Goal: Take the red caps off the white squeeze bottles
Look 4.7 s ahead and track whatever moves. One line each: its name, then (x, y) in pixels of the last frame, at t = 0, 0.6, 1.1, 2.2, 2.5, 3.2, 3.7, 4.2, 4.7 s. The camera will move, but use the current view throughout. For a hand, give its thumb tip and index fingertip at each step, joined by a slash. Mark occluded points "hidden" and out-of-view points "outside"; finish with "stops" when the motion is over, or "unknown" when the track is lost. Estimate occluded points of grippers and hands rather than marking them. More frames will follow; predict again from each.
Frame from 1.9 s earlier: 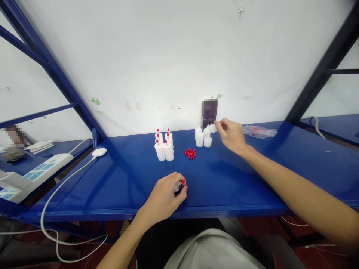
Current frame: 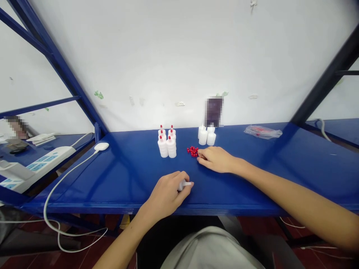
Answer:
white nozzle top: (183, 185) (183, 186) (194, 155) (211, 130) (211, 130) (211, 130) hidden hidden hidden
white bottle-shaped nozzle stack with red cap: (172, 149) (172, 149) (172, 149) (171, 149) (175, 154) (183, 176) (177, 177) (181, 178) (181, 178)
left hand: (191, 183)/(189, 187) (192, 184)/(188, 186) (190, 179)/(187, 169) (186, 175)/(181, 187) (174, 166)/(168, 186) (186, 179)/(185, 170) (179, 178)/(180, 170) (183, 180)/(182, 171) (184, 180)/(183, 172)
right hand: (199, 158)/(206, 161) (197, 157)/(202, 162) (202, 150)/(204, 156) (170, 139)/(171, 139) (174, 147)/(174, 149) (190, 172)/(193, 176) (207, 136)/(216, 146) (196, 160)/(203, 160) (196, 159)/(203, 160)

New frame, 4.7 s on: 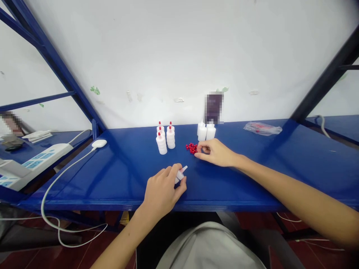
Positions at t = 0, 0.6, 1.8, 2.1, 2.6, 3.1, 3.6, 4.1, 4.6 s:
white bottle-shaped nozzle stack with red cap: (179, 176) (178, 179) (178, 180) (178, 180) (178, 179) (181, 183) (181, 183) (180, 181) (173, 180)
white nozzle top: hidden (211, 126) (202, 141) stops
left hand: (182, 177)/(181, 169) (183, 177)/(182, 169) (183, 178)/(182, 175) (183, 177)/(182, 175) (183, 178)/(183, 173) (186, 182)/(182, 186) (186, 181)/(184, 181) (186, 180)/(184, 178) (181, 176)/(179, 170)
right hand: (195, 156)/(202, 157) (206, 132)/(213, 141) (200, 145)/(197, 145) (204, 143)/(199, 140) (196, 153)/(194, 156) (185, 182)/(195, 185) (201, 158)/(208, 161) (193, 159)/(198, 162) (208, 129)/(210, 138)

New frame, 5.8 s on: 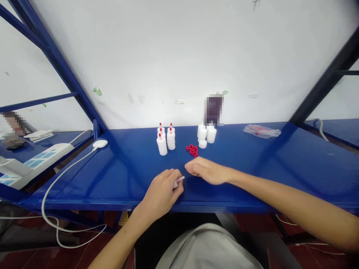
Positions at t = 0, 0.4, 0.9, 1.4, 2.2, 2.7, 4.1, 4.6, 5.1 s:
small red cap: hidden hidden (190, 160) (186, 161) (180, 166) hidden hidden hidden hidden
left hand: (180, 180)/(179, 186) (183, 181)/(181, 186) (183, 181)/(182, 185) (183, 181)/(182, 185) (183, 181)/(182, 185) (182, 181)/(180, 187) (184, 182)/(181, 187) (182, 180)/(180, 187) (185, 181)/(184, 175)
right hand: (188, 166)/(199, 173) (194, 159)/(200, 162) (192, 162)/(199, 163) (188, 162)/(184, 161) (183, 165)/(179, 162) (185, 165)/(183, 167) (190, 154)/(189, 155) (187, 173)/(191, 172) (208, 133)/(208, 138)

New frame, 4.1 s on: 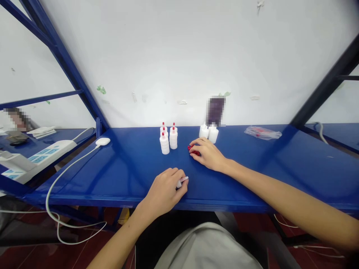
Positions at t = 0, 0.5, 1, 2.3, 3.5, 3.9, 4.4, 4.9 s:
white nozzle top: hidden hidden (212, 128) (205, 140) (205, 140) (205, 140) (205, 140) hidden
white nozzle top: hidden hidden hidden hidden hidden hidden (211, 129) (205, 137)
left hand: (185, 180)/(183, 185) (184, 179)/(182, 185) (187, 179)/(186, 174) (184, 183)/(184, 175) (186, 180)/(184, 181) (185, 180)/(183, 180) (180, 175)/(174, 190) (184, 174)/(184, 180)
right hand: (192, 154)/(191, 154) (189, 171)/(193, 170) (211, 133)/(210, 138) (185, 181)/(188, 183) (196, 154)/(194, 154) (186, 182)/(188, 182) (212, 129)/(213, 133) (206, 135)/(207, 138)

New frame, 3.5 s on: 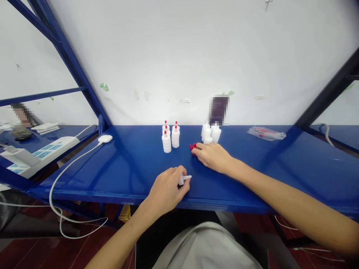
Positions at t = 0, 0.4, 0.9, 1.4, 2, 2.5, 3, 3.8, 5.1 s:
white bottle-shaped nozzle stack with red cap: (182, 179) (180, 180) (180, 179) (180, 177) (183, 182) (184, 181) (183, 181) (184, 176) (209, 133)
white bottle-shaped nozzle stack with red cap: (167, 143) (167, 143) (167, 143) (167, 143) (167, 143) (167, 143) (167, 143) (167, 143) (183, 160)
white nozzle top: hidden hidden (214, 128) (208, 136) (208, 137) (208, 137) (208, 137) (208, 137) hidden
left hand: (187, 179)/(185, 180) (187, 179)/(184, 179) (182, 174)/(175, 189) (186, 173)/(186, 179) (189, 181)/(187, 187) (188, 178)/(185, 188) (189, 179)/(185, 186) (189, 181)/(189, 162) (189, 154)/(188, 157)
right hand: (197, 154)/(196, 153) (188, 181)/(190, 182) (215, 128)/(216, 132) (208, 134)/(209, 137) (187, 181)/(196, 185) (200, 158)/(206, 161) (198, 156)/(201, 157) (188, 171)/(188, 174) (197, 156)/(193, 152)

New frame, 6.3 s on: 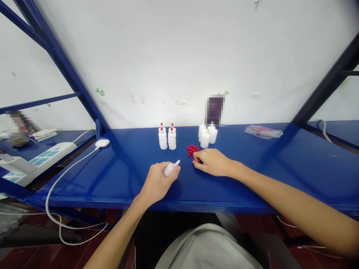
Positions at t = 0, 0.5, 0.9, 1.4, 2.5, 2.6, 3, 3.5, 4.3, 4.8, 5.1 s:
white bottle-shaped nozzle stack with red cap: (169, 170) (175, 172) (178, 174) (176, 172) (181, 174) (180, 174) (181, 175) (180, 175) (178, 175) (178, 175) (180, 173)
white nozzle top: hidden hidden (209, 130) (212, 145) stops
left hand: (178, 165)/(174, 178) (185, 171)/(175, 178) (188, 173)/(178, 175) (184, 169)/(178, 173) (184, 174)/(187, 168) (185, 174)/(186, 170) (185, 174)/(186, 170) (185, 174)/(186, 169) (187, 175)/(187, 164) (187, 174)/(187, 167) (187, 174)/(187, 169)
right hand: (194, 163)/(201, 165) (188, 164)/(194, 168) (206, 139)/(209, 146) (213, 140)/(219, 148) (193, 159)/(204, 166) (196, 163)/(205, 167) (195, 162)/(201, 165) (192, 163)/(199, 165) (218, 132)/(221, 142) (214, 140)/(217, 147) (219, 135)/(219, 136)

